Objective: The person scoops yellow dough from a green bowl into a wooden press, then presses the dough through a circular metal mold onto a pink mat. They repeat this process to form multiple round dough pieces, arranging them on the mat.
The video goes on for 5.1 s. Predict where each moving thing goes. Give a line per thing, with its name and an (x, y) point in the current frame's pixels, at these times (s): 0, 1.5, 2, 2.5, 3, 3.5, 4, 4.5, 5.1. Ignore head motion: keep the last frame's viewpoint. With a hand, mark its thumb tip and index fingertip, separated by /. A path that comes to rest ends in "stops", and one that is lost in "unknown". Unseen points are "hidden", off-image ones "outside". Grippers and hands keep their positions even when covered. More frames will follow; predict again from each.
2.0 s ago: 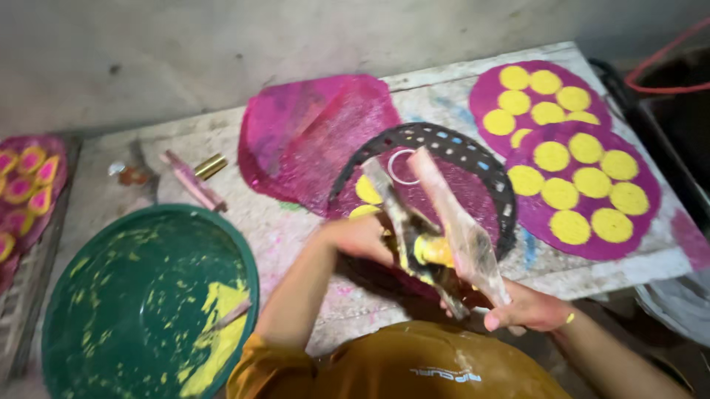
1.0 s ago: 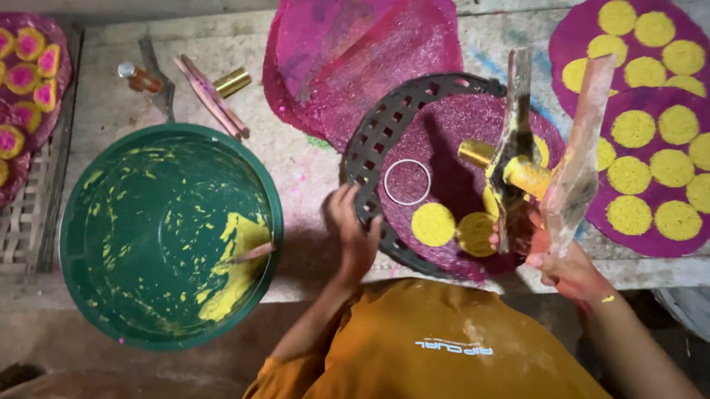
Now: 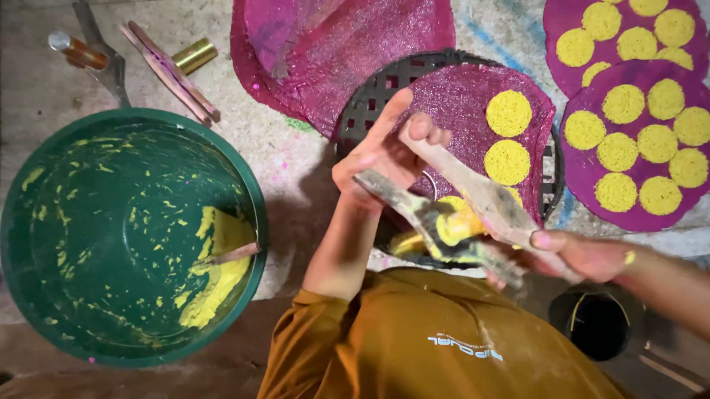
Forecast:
wooden press plunger: (490, 205) (445, 170) (446, 159) (560, 156) (655, 175) (518, 182) (478, 155) (474, 139) (474, 136)
wooden press base with brass barrel: (438, 231) (408, 180) (412, 171) (500, 157) (580, 170) (483, 199) (454, 174) (452, 156) (455, 153)
white ring mold: (422, 188) (422, 188) (422, 188) (416, 194) (452, 163) (455, 171) stops
left hand: (361, 152)/(405, 106) (344, 107)/(357, 107) (345, 104)/(360, 101) (413, 222)/(414, 161) (446, 192)/(455, 129) (408, 105)/(468, 87) (362, 91)/(391, 113) (361, 71)/(388, 94) (375, 73)/(396, 93)
right hand: (532, 232)/(479, 241) (478, 185)/(480, 218) (479, 181)/(482, 204) (575, 221)/(534, 203) (663, 260)/(587, 232) (558, 201)/(541, 238) (512, 171)/(508, 194) (502, 158)/(502, 154) (511, 148)/(510, 152)

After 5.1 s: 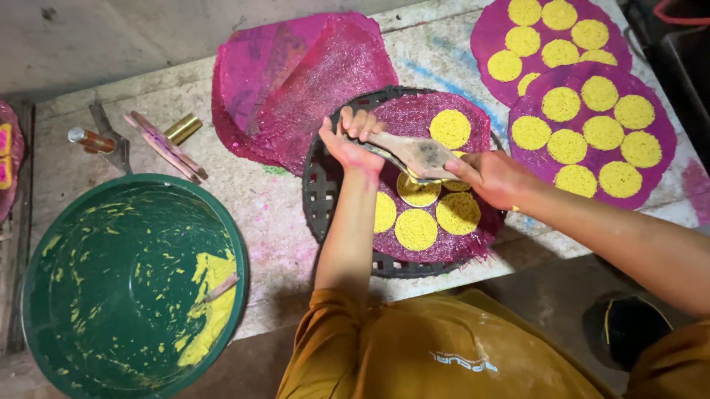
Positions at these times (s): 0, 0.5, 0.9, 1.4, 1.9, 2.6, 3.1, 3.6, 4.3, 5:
wooden press plunger: (422, 155) (436, 151) (582, 153) (432, 233) outside (54, 386) outside outside outside (49, 285)
wooden press base with brass barrel: (408, 172) (409, 158) (547, 167) (397, 243) outside outside outside outside outside (51, 393)
white ring mold: (418, 187) (418, 187) (422, 191) (361, 177) stops
dough spatula: (217, 292) (217, 292) (217, 292) (217, 292) (217, 292) (217, 292) (179, 299) (215, 306) (167, 286) (111, 330)
left hand: (330, 116)/(349, 129) (369, 140)/(375, 126) (435, 211)/(405, 163) (400, 244)/(387, 198) outside/(283, 369) outside outside outside (42, 389)/outside (77, 373)/(37, 342)
right hand: (451, 160)/(461, 165) (473, 179)/(467, 179) (589, 220)/(539, 207) (467, 269)/(469, 242) outside outside (163, 310)/(162, 304) (200, 326)/(204, 321) (127, 325)/(127, 311) (78, 376)/(70, 374)

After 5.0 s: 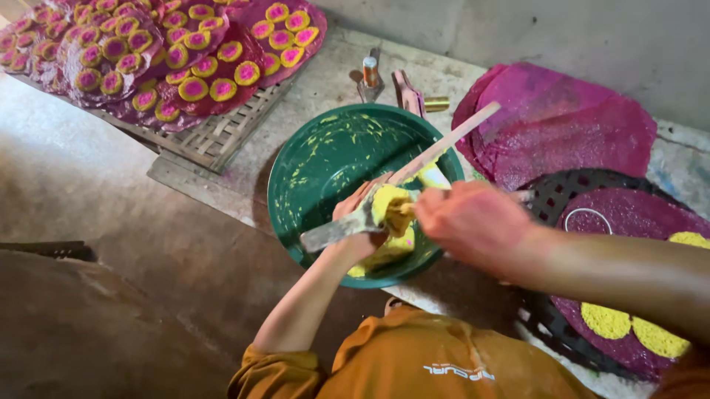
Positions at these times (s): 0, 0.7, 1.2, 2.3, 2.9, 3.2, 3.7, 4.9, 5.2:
wooden press plunger: (433, 153) (449, 169) (430, 151) (351, 106) (634, 217) outside outside (704, 310) outside
wooden press base with brass barrel: (366, 219) (371, 225) (357, 227) (350, 178) (529, 264) (592, 310) (686, 313) (671, 294) (680, 253)
dough spatula: (410, 208) (410, 221) (410, 210) (390, 194) (408, 214) stops
left hand: (389, 219)/(387, 182) (406, 227)/(403, 188) (390, 215)/(385, 171) (366, 174)/(328, 136) (523, 289)/(543, 257) (612, 331)/(618, 309) (680, 337)/(680, 320) (637, 191)/(705, 188) (641, 173)/(666, 158)
right hand: (451, 222)/(444, 217) (434, 221)/(435, 218) (467, 213)/(455, 206) (416, 212)/(408, 187) (686, 224)/(624, 160) outside outside outside/(669, 346) outside

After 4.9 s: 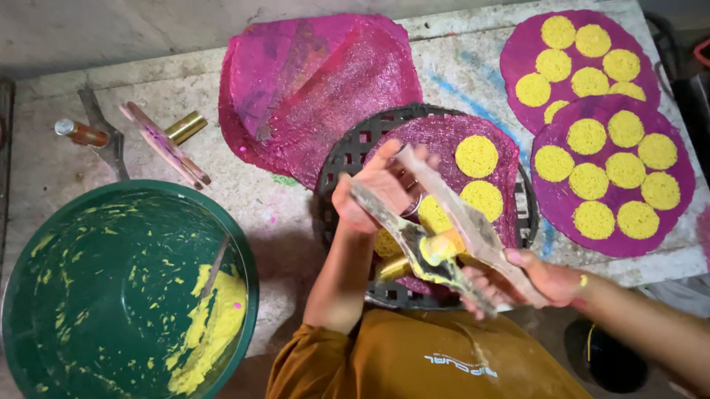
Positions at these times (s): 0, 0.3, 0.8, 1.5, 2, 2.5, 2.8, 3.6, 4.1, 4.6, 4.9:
wooden press plunger: (470, 227) (465, 164) (411, 158) (412, 155) (427, 152) (420, 151) (506, 153) (558, 172) (440, 133) (446, 126) (428, 134)
wooden press base with brass barrel: (427, 249) (430, 196) (391, 182) (387, 169) (403, 169) (388, 160) (461, 147) (518, 168) (419, 151) (424, 144) (412, 151)
white ring mold: (406, 202) (406, 202) (406, 202) (406, 202) (406, 202) (406, 202) (400, 187) (430, 163) stops
left hand: (342, 174)/(396, 138) (346, 141)/(358, 111) (303, 124)/(317, 115) (316, 109)/(329, 106) (332, 114)/(341, 110) (334, 104)/(356, 96) (411, 208)/(385, 155) (457, 141)/(448, 98) (348, 84)/(371, 100) (360, 87)/(376, 101) (344, 88)/(364, 103)
right hand: (507, 248)/(463, 271) (504, 182)/(485, 212) (448, 170)/(453, 208) (442, 172)/(457, 199) (453, 170)/(457, 196) (459, 182)/(446, 174) (544, 217)/(498, 188) (599, 226)/(549, 216) (487, 140)/(498, 175) (485, 134)/(494, 142) (469, 143)/(471, 155)

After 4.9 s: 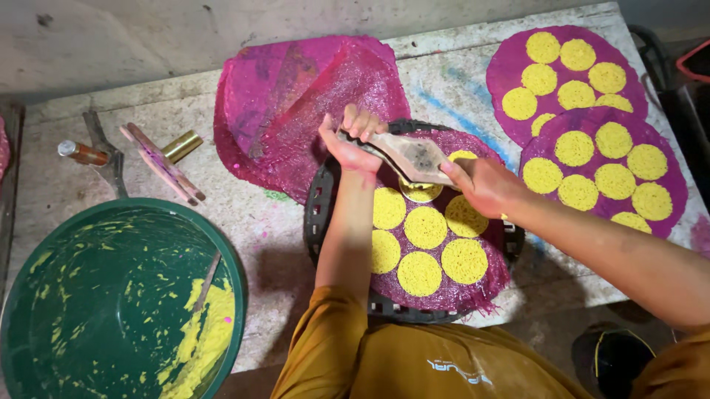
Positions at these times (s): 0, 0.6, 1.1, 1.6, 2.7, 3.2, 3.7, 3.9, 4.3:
wooden press plunger: (416, 156) (435, 140) (462, 139) (563, 170) (271, 158) (254, 161) stops
wooden press base with brass barrel: (402, 173) (419, 157) (440, 147) (535, 176) (299, 156) (268, 145) stops
white ring mold: (420, 182) (420, 182) (420, 182) (422, 181) (299, 318) (309, 307) stops
left hand: (328, 117)/(347, 130) (346, 106)/(364, 118) (391, 157)/(402, 156) (442, 205)/(401, 160) (320, 348)/(260, 320) (295, 334)/(275, 308) (351, 244)/(343, 239) (351, 228)/(341, 223) (357, 221)/(351, 222)
right hand: (447, 165)/(453, 176) (464, 149)/(478, 167) (502, 158)/(501, 179) (579, 218)/(547, 227) (304, 196)/(321, 175) (349, 164)/(357, 140) (493, 170)/(497, 166) (499, 167)/(502, 162) (507, 163)/(512, 162)

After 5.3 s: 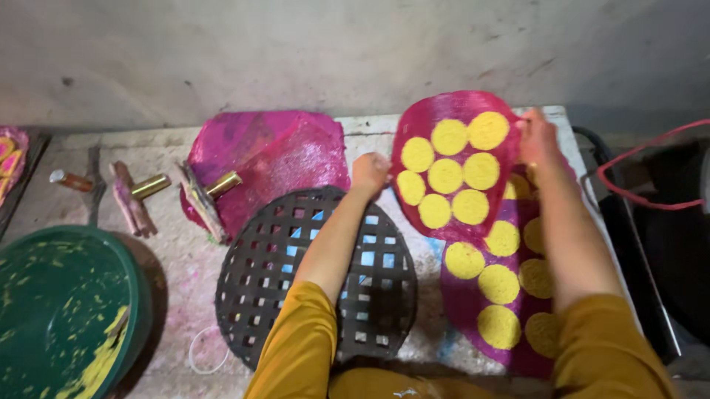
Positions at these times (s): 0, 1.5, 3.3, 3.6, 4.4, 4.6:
black lattice tray: (316, 283) (334, 273) (303, 285) stops
pink mesh mat with dough rounds: (453, 168) (429, 164) stops
empty pink mesh mat: (272, 161) (272, 161) (307, 170) (332, 281) (332, 264) (321, 266)
left hand: (388, 164)/(388, 166) (250, 296)/(240, 283) (169, 183)/(189, 175) (235, 259)/(230, 235) (267, 254)/(250, 231) (222, 270)/(209, 253)
right hand: (520, 118)/(523, 111) (421, 231)/(429, 220) (361, 98)/(387, 87) (376, 226)/(385, 217) (352, 200)/(356, 186) (339, 210)/(337, 189)

